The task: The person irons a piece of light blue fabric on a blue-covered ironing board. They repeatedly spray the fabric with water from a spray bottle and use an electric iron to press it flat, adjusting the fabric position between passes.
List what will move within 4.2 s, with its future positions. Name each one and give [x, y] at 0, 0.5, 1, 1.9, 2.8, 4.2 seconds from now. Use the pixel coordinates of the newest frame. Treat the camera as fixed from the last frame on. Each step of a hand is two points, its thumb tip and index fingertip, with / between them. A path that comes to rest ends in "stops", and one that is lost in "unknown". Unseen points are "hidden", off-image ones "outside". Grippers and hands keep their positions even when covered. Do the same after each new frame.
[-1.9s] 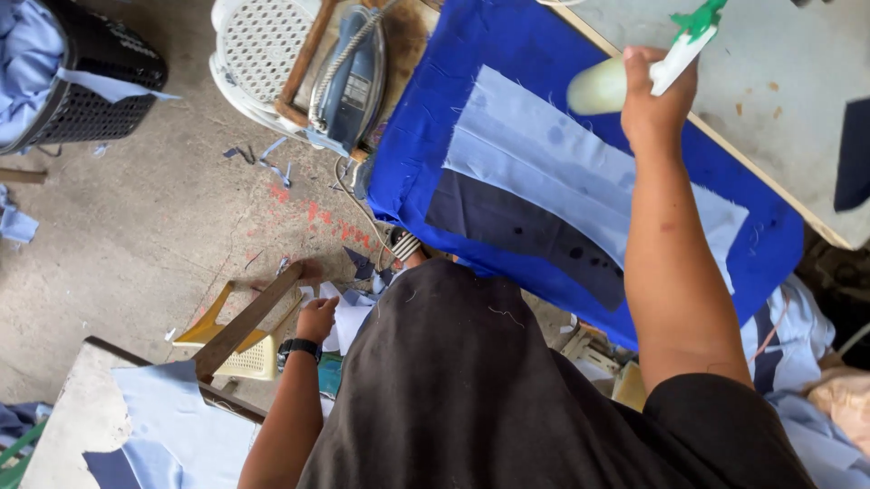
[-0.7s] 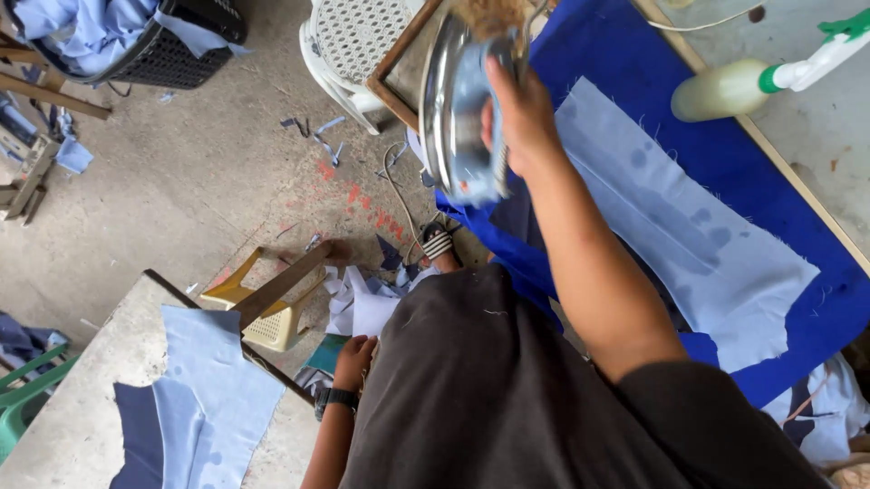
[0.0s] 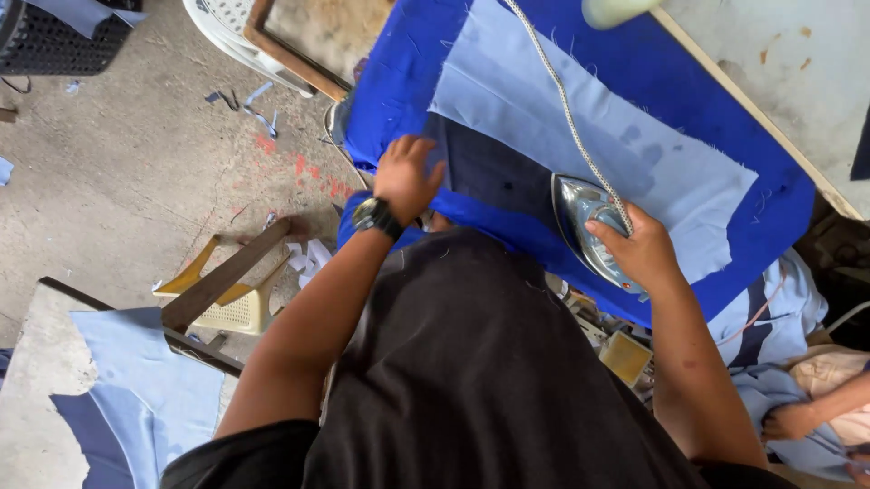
blue and chrome electric iron: [598, 231] [567, 212] [533, 175] [494, 147] [488, 145] [469, 137]
left hand: [436, 168]/[429, 148] [444, 115]/[424, 107] [444, 111]/[428, 104] [435, 110]/[433, 118] [427, 169]/[424, 172] [425, 172]/[417, 187]
right hand: [586, 226]/[602, 206] [555, 213]/[573, 194] [517, 177]/[534, 162] [473, 152]/[496, 127] [466, 155]/[491, 128] [450, 138]/[481, 118]

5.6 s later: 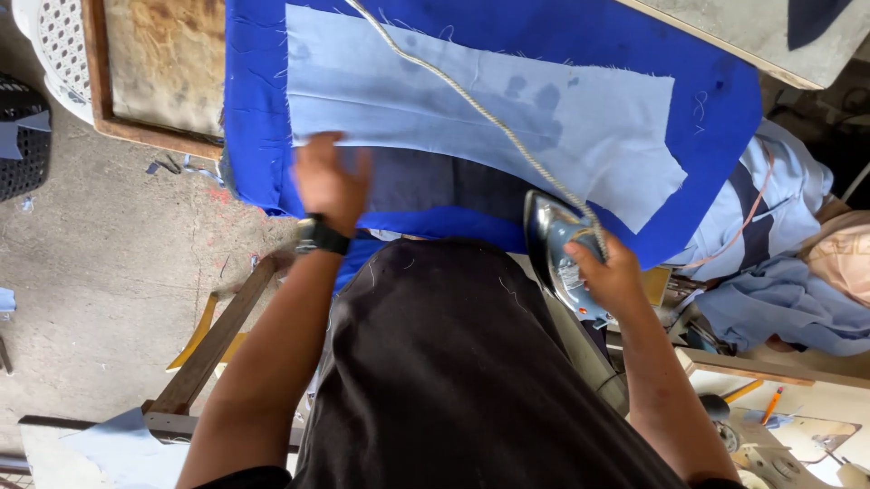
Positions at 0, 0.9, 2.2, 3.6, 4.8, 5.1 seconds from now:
blue and chrome electric iron: [567, 255] [596, 256] [581, 244] [540, 185] [523, 199] [514, 191]
left hand: [361, 154]/[344, 138] [540, 223]/[576, 172] [319, 132]/[309, 135] [299, 146]/[299, 155] [303, 145]/[307, 153] [304, 144]/[309, 152]
right hand: [568, 246]/[580, 251] [596, 262]/[615, 243] [570, 258]/[590, 230] [527, 184]/[552, 164] [500, 209]/[527, 183] [495, 203]/[522, 175]

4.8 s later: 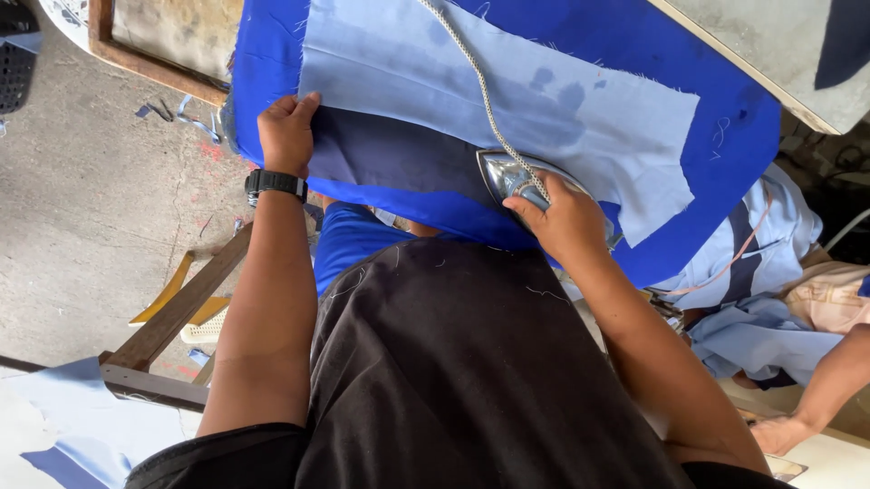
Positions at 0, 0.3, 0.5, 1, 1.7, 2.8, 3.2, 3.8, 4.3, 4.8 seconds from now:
blue and chrome electric iron: [533, 190] [526, 181] [516, 173] [513, 171] [459, 145] [524, 174] [602, 238] [563, 210] [589, 255] [600, 249]
light blue fabric piece with navy panel: [487, 115] [490, 112] [488, 113] [488, 109] [488, 104] [485, 104] [488, 107] [485, 116] [486, 116] [466, 104]
left hand: [309, 101]/[312, 110] [310, 100]/[314, 110] [308, 99]/[312, 109] [311, 98]/[313, 109] [314, 100]/[316, 115] [319, 98]/[318, 112] [319, 99]/[316, 111] [310, 99]/[310, 112] [312, 97]/[309, 112] [287, 117]/[291, 127]
right hand: [508, 197]/[539, 175] [504, 190]/[535, 167] [493, 181]/[527, 158] [491, 180]/[525, 157] [435, 156]/[471, 130] [511, 169]/[548, 154] [601, 222]/[626, 219] [552, 201]/[584, 202] [582, 248]/[607, 243] [612, 223]/[620, 240]

